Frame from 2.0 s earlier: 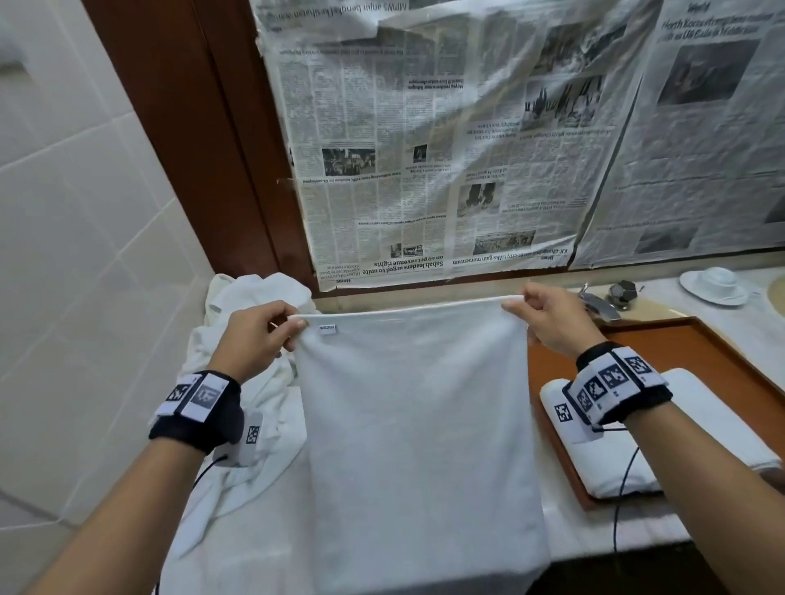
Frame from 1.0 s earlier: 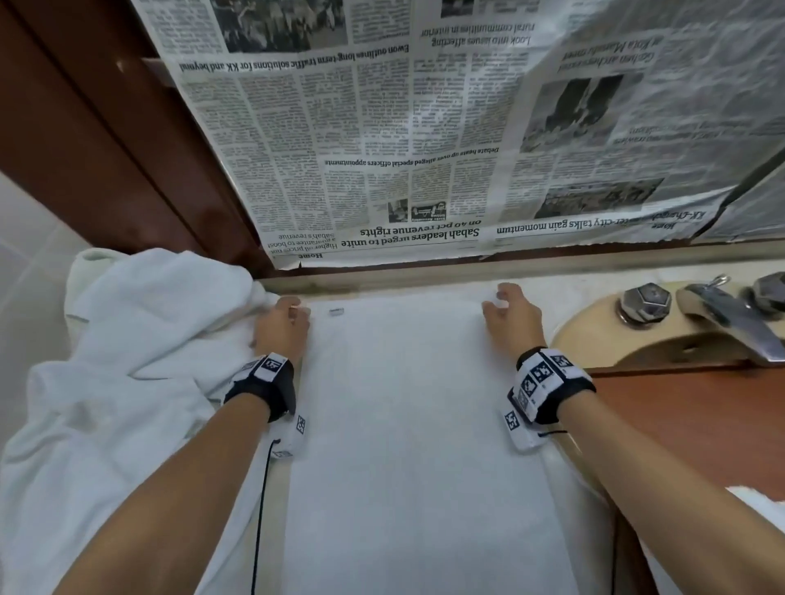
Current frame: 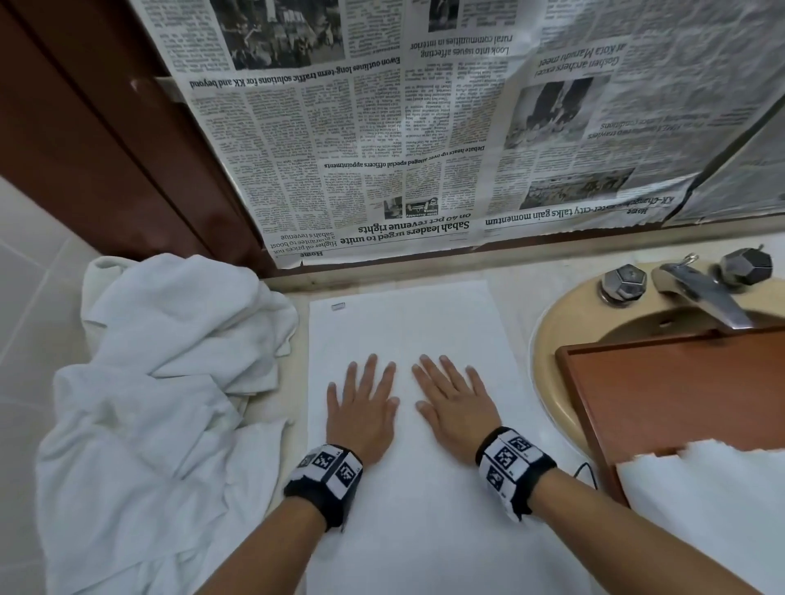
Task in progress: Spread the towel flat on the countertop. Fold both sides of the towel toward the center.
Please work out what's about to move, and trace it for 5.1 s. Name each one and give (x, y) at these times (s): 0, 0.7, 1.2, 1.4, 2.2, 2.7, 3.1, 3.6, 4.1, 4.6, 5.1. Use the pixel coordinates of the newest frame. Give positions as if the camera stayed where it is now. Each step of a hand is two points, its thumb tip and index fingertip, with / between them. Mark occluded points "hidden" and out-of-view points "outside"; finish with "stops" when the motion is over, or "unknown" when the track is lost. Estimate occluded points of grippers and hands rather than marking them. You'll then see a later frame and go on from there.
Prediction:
white hand towel: (420, 436) (421, 473) (425, 511) (423, 504) (447, 462) (461, 440) (452, 438) (425, 447) (383, 421) (380, 421) (377, 410)
left hand: (392, 395)/(387, 364) (346, 459)/(330, 421) (354, 541)/(334, 484) (391, 577)/(382, 527) (456, 376)/(444, 356) (507, 323)/(493, 320) (501, 305)/(498, 316) (432, 302)/(437, 309) (328, 326)/(330, 329) (320, 322)/(321, 322) (310, 315)/(308, 321)
right hand: (423, 398)/(422, 363) (487, 445)/(496, 404) (490, 515)/(497, 458) (448, 588)/(450, 533) (536, 431)/(538, 419) (526, 449)/(527, 422) (528, 399)/(533, 410) (479, 402)/(496, 423) (354, 414)/(358, 419) (338, 415)/(347, 424) (338, 410)/(343, 408)

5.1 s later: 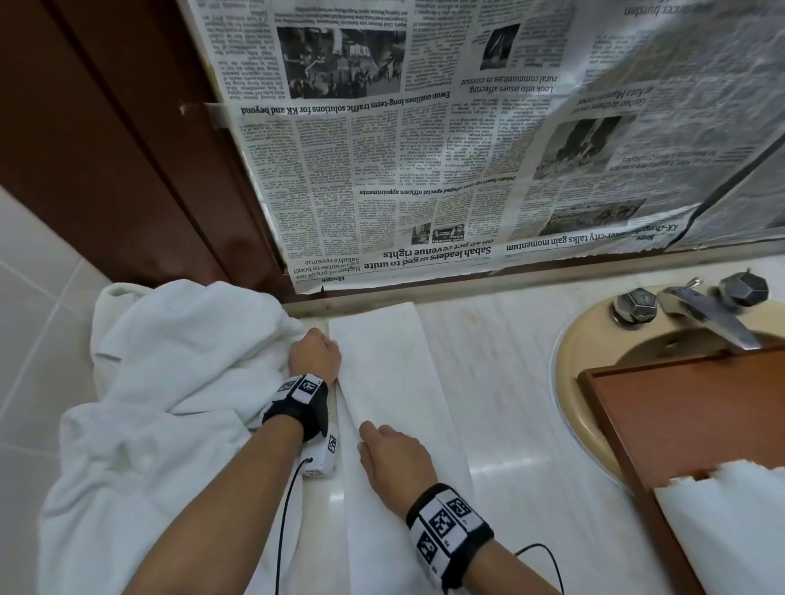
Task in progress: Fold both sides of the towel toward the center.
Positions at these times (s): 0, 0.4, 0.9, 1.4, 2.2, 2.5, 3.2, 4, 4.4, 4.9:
white hand towel: (402, 439) (402, 465) (405, 523) (412, 547) (408, 576) (401, 590) (428, 558) (475, 580) outside outside
left hand: (327, 341)/(324, 347) (354, 395)/(334, 394) (352, 427)/(342, 435) (336, 467)/(339, 481) (344, 535)/(336, 536) (326, 550)/(326, 541) (378, 546)/(371, 506) outside outside outside/(397, 594)
right hand: (366, 441)/(370, 439) (398, 501)/(406, 478) (432, 558)/(447, 566) outside outside outside (450, 577)/(451, 513) outside outside outside

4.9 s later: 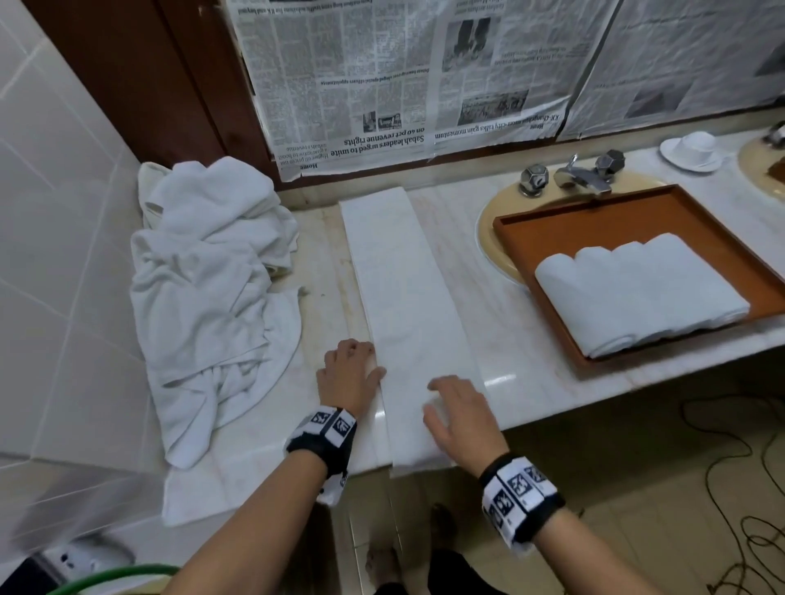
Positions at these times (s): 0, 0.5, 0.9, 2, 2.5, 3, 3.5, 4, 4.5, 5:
white hand towel: (411, 329) (421, 326) (416, 313) (411, 294) (415, 294) (417, 290) (417, 286) (417, 287) stops
left hand: (380, 366)/(371, 350) (404, 337)/(391, 313) (389, 283)/(374, 262) (427, 370)/(423, 346) (442, 401)/(433, 376) (447, 391)/(428, 377) (417, 369)/(412, 365) (439, 396)/(423, 385) (410, 365)/(405, 360) (431, 385)/(417, 377)
right hand: (424, 405)/(424, 388) (425, 336)/(423, 309) (407, 281)/(406, 259) (442, 358)/(437, 333) (475, 410)/(472, 387) (467, 368)/(466, 361) (469, 358)/(465, 358) (483, 379)/(476, 375) (469, 352)/(464, 349) (471, 375)/(469, 376)

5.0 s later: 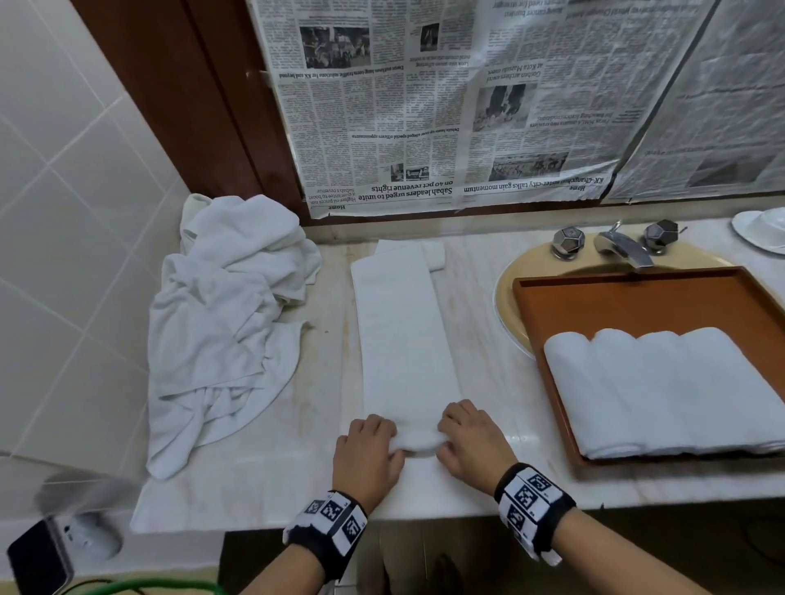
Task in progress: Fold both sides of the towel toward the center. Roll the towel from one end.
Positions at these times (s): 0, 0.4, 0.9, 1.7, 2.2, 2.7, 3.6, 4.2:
white hand towel: (405, 346) (413, 357) (417, 364) (417, 359) (417, 370) stops
left hand: (404, 451)/(394, 438) (383, 431)/(390, 417) (388, 439)/(396, 434) (386, 420)/(392, 407) (417, 467)/(406, 437) (399, 432)/(398, 413) (411, 406)/(405, 400) (410, 311)/(406, 299)
right hand: (447, 450)/(448, 448) (440, 435)/(445, 437) (439, 480)/(445, 463) (438, 450)/(437, 428) (443, 434)/(442, 428) (449, 417)/(449, 416) (439, 436)/(438, 426) (440, 433)/(438, 426)

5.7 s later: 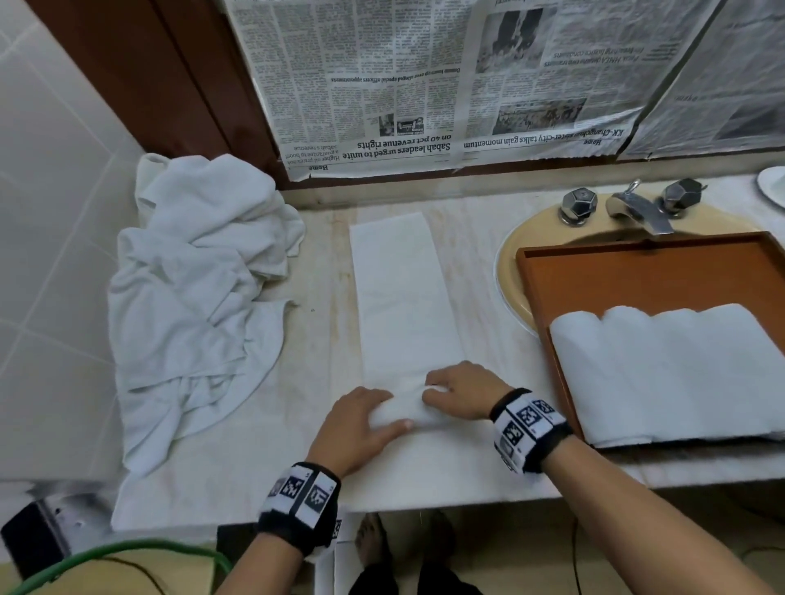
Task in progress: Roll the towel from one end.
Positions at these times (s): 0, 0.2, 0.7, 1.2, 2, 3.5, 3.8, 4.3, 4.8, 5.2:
white hand towel: (405, 329) (402, 335) (406, 338) (415, 353) (420, 353) (425, 373) (419, 380) (421, 376) (418, 397) (415, 399)
left hand: (409, 422)/(392, 399) (409, 423)/(390, 416) (391, 403)/(390, 384) (403, 436)/(397, 404) (414, 407)/(405, 382) (423, 426)/(409, 380) (423, 422)/(411, 393) (425, 403)/(406, 389) (424, 434)/(404, 380) (421, 428)/(404, 371)
right hand: (425, 395)/(431, 398) (430, 396)/(441, 410) (437, 425)/(428, 391) (437, 435)/(434, 405) (443, 439)/(441, 401) (435, 414)/(441, 406) (445, 435)/(448, 397) (442, 404)/(439, 364) (439, 409)/(438, 385) (439, 448)/(441, 399)

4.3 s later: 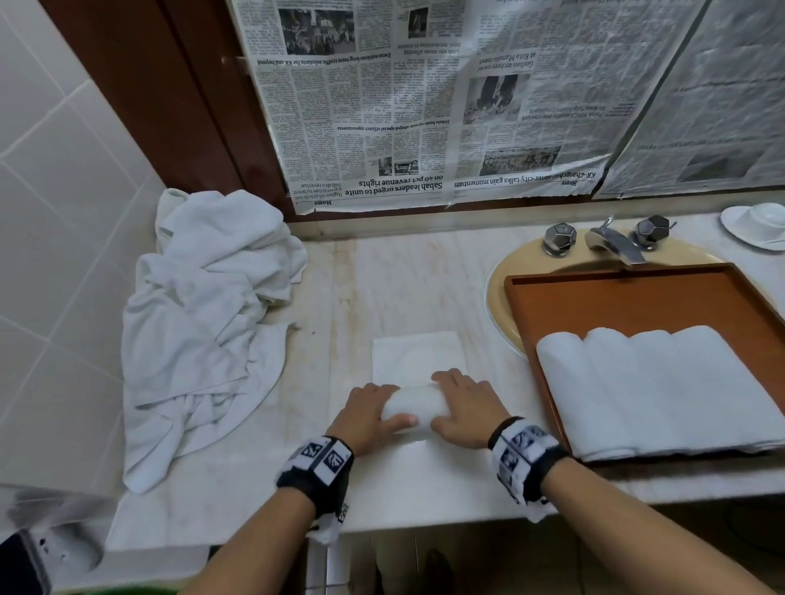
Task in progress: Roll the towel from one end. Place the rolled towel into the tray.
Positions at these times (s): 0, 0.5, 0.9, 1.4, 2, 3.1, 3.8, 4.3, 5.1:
white hand towel: (417, 393) (413, 412) (410, 415) (409, 403) (417, 401) (633, 426) (783, 370) (781, 383) outside
left hand: (420, 417)/(402, 405) (419, 448)/(400, 396) (417, 442)/(401, 388) (416, 410)/(407, 396) (413, 398)/(404, 380) (625, 387)/(614, 376) outside/(777, 324) (778, 338)/(765, 331) (740, 330)/(724, 308)
right hand: (436, 418)/(434, 382) (434, 422)/(433, 402) (434, 462)/(436, 415) (432, 427)/(433, 386) (421, 412)/(432, 387) (646, 431)/(637, 402) outside outside/(783, 382) outside

